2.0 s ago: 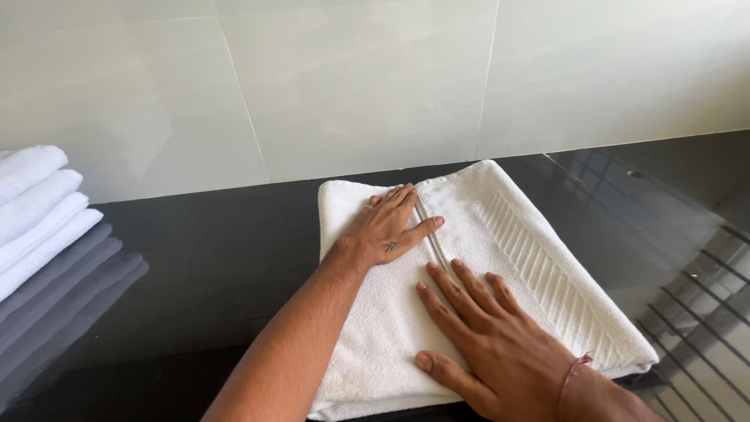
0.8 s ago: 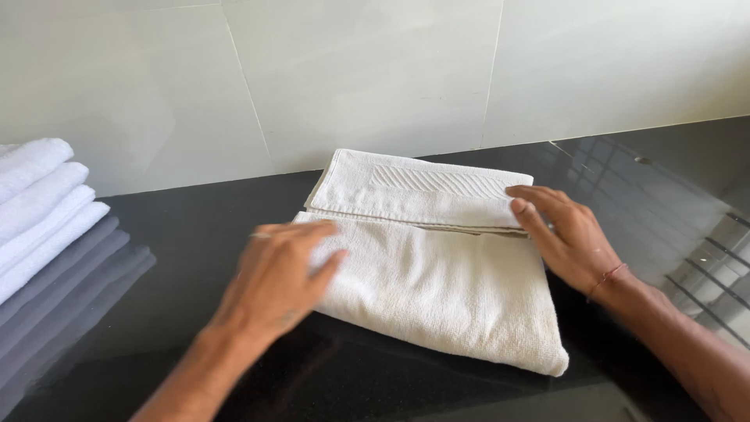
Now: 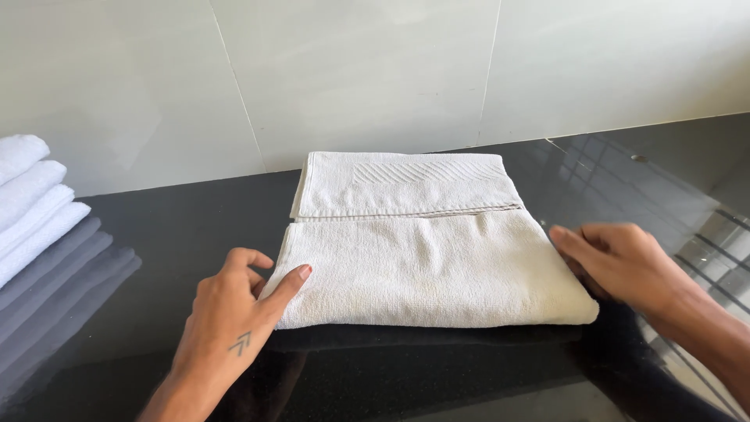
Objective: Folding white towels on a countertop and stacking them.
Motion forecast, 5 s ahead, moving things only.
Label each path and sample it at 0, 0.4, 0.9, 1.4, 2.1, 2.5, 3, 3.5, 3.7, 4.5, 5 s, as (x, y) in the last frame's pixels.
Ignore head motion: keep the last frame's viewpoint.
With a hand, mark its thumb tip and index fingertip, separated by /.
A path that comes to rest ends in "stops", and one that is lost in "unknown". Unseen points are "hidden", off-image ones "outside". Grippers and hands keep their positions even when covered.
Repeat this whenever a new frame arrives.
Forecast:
white towel with yellow stains: (416, 232) (417, 233) (421, 234) (426, 241) (441, 268) (441, 253) (476, 251) (476, 248) (476, 250) (480, 256) (477, 257)
left hand: (309, 270)/(265, 277) (286, 308)/(270, 283) (283, 310)/(264, 284) (279, 323)/(255, 304) (300, 279)/(254, 269) (380, 305)/(315, 251) (367, 226)/(342, 195) (380, 244)/(346, 205) (380, 252)/(351, 211) (457, 288)/(417, 231) (456, 287)/(417, 233)
right hand: (552, 233)/(568, 265) (597, 291)/(594, 295) (609, 293)/(615, 262) (591, 299)/(608, 278) (550, 351)/(536, 331) (503, 309)/(487, 247) (465, 299)/(494, 249) (479, 274)/(483, 243) (456, 234)/(457, 214) (455, 207)/(454, 202) (460, 188)/(461, 196)

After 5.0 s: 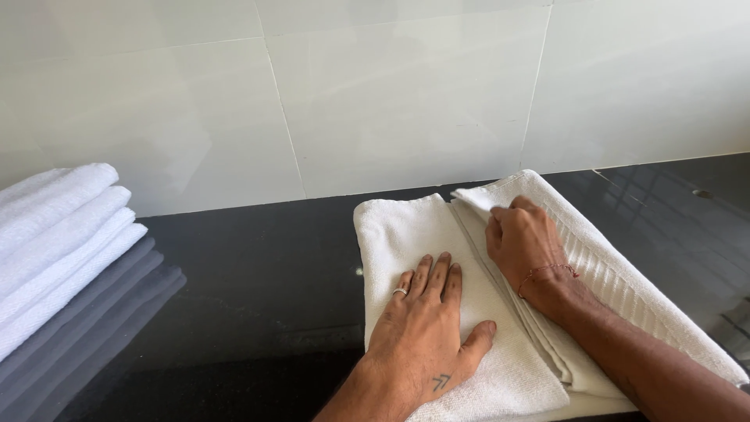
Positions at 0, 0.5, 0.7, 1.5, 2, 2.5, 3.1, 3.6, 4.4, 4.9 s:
white towel with yellow stains: (511, 295) (510, 296) (512, 297) (507, 302) (509, 303) (504, 305) (532, 295) (519, 261) (507, 271) (502, 257)
left hand: (489, 327)/(449, 268) (490, 329)/(448, 270) (490, 331)/(449, 272) (485, 325)/(445, 267) (484, 327)/(447, 268) (482, 334)/(448, 273) (484, 354)/(448, 286) (503, 356)/(474, 279) (483, 325)/(438, 299) (465, 330)/(430, 304)
right hand: (492, 223)/(494, 231) (478, 239)/(492, 247) (483, 232)/(489, 243) (523, 323)/(492, 248) (562, 369)/(507, 293) (523, 341)/(509, 286) (572, 242)/(584, 239) (527, 181)/(527, 162) (478, 318)/(469, 271) (526, 304)/(526, 252)

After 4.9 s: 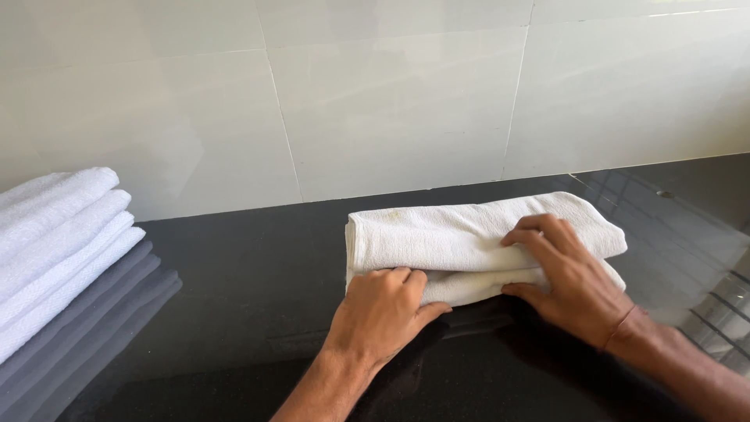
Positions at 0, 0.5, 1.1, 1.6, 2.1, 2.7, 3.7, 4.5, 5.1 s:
white towel with yellow stains: (480, 249) (471, 251) (470, 259) (484, 263) (472, 260) (480, 260) (479, 265) stops
left hand: (447, 317)/(415, 295) (420, 322)/(413, 268) (363, 271)/(330, 266) (380, 296)/(351, 285) (370, 304)/(336, 300) (367, 307)/(339, 284) (373, 315)/(352, 247) (379, 305)/(366, 277) (383, 307)/(419, 279)
right hand: (503, 292)/(502, 243) (522, 302)/(524, 242) (589, 236)/(604, 235) (606, 240)/(610, 257) (591, 259)/(623, 259) (622, 302)/(630, 290) (597, 300)/(630, 238) (600, 284)/(624, 260) (571, 332)/(578, 270)

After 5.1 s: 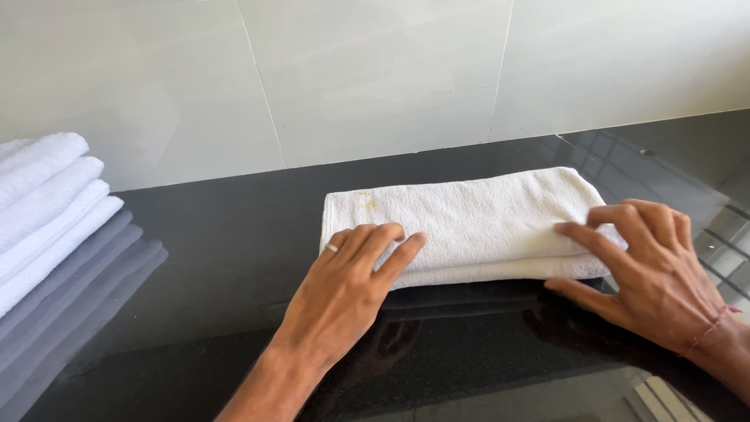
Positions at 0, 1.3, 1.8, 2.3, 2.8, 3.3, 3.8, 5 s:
left hand: (374, 267)/(410, 239) (463, 240)/(404, 188) (453, 240)/(400, 195) (449, 241)/(400, 198) (449, 241)/(402, 198) (447, 242)/(401, 197) (449, 243)/(403, 197) (447, 284)/(487, 247)
right hand: (559, 288)/(568, 228) (470, 215)/(470, 175) (565, 171)/(560, 175) (564, 174)/(559, 189) (577, 172)/(572, 189) (569, 193)/(573, 175) (559, 190)/(584, 177) (545, 283)/(516, 233)

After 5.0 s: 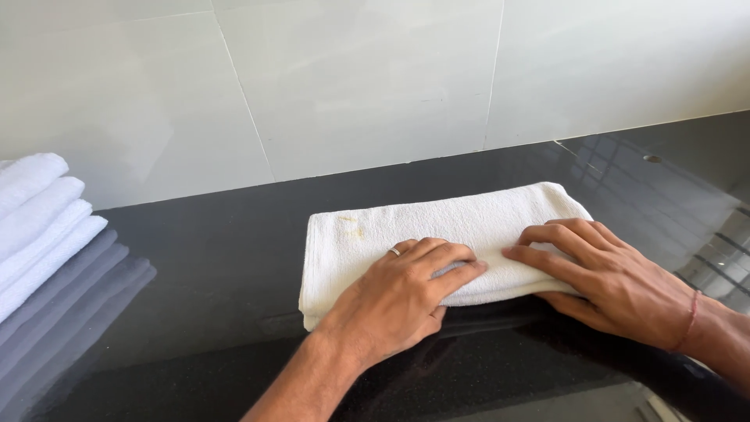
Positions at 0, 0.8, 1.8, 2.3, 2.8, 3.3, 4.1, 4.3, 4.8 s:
white towel with yellow stains: (448, 249) (455, 243) (454, 240) (454, 241) (459, 239) (461, 243) (453, 246) (453, 235) (471, 273)
left hand: (439, 309)/(479, 271) (411, 305)/(436, 260) (423, 301)/(423, 251) (411, 292)/(416, 253) (456, 294)/(413, 241) (462, 296)/(420, 234) (337, 318)/(371, 259) (339, 287)/(359, 241) (302, 194)/(282, 161)
right hand: (542, 307)/(510, 255) (541, 293)/(521, 240) (548, 269)/(533, 221) (551, 278)/(533, 229) (516, 277)/(537, 228) (488, 284)/(517, 231) (548, 286)/(529, 216) (560, 268)/(540, 217) (597, 174)/(626, 137)

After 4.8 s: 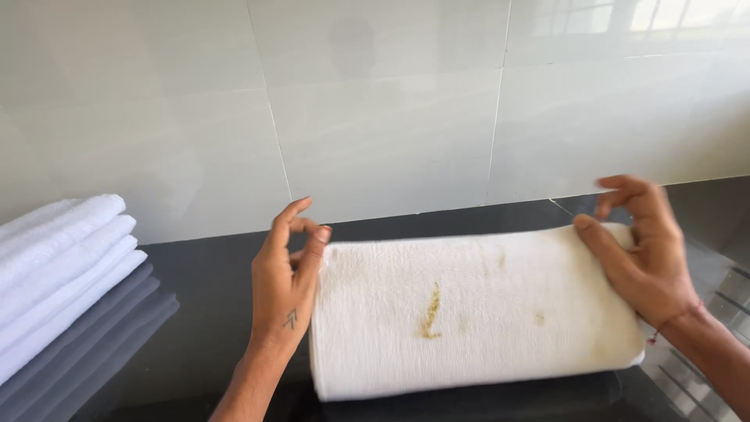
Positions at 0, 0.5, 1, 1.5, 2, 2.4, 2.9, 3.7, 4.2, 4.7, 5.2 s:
white towel with yellow stains: (475, 311) (486, 280) (428, 301) (446, 294) (424, 266) (421, 264) (421, 271) (419, 272) (416, 271) (415, 276) (415, 278)
left hand: (327, 236)/(310, 206) (367, 277)/(345, 256) (407, 383)/(358, 265) (496, 418)/(455, 319) (340, 314)/(345, 272) (337, 314)/(342, 286) (308, 294)/(300, 287) (357, 285)/(335, 244) (342, 280)/(317, 257) (303, 271)/(301, 250) (307, 260)/(308, 252)
right hand: (585, 226)/(608, 194) (596, 274)/(583, 263) (493, 360)/(464, 346) (505, 270)/(471, 226) (502, 293)/(495, 266) (516, 268)/(494, 251) (518, 253)/(512, 261) (499, 256)/(501, 230) (508, 265)/(496, 233) (507, 256)/(518, 242) (516, 260)/(525, 242)

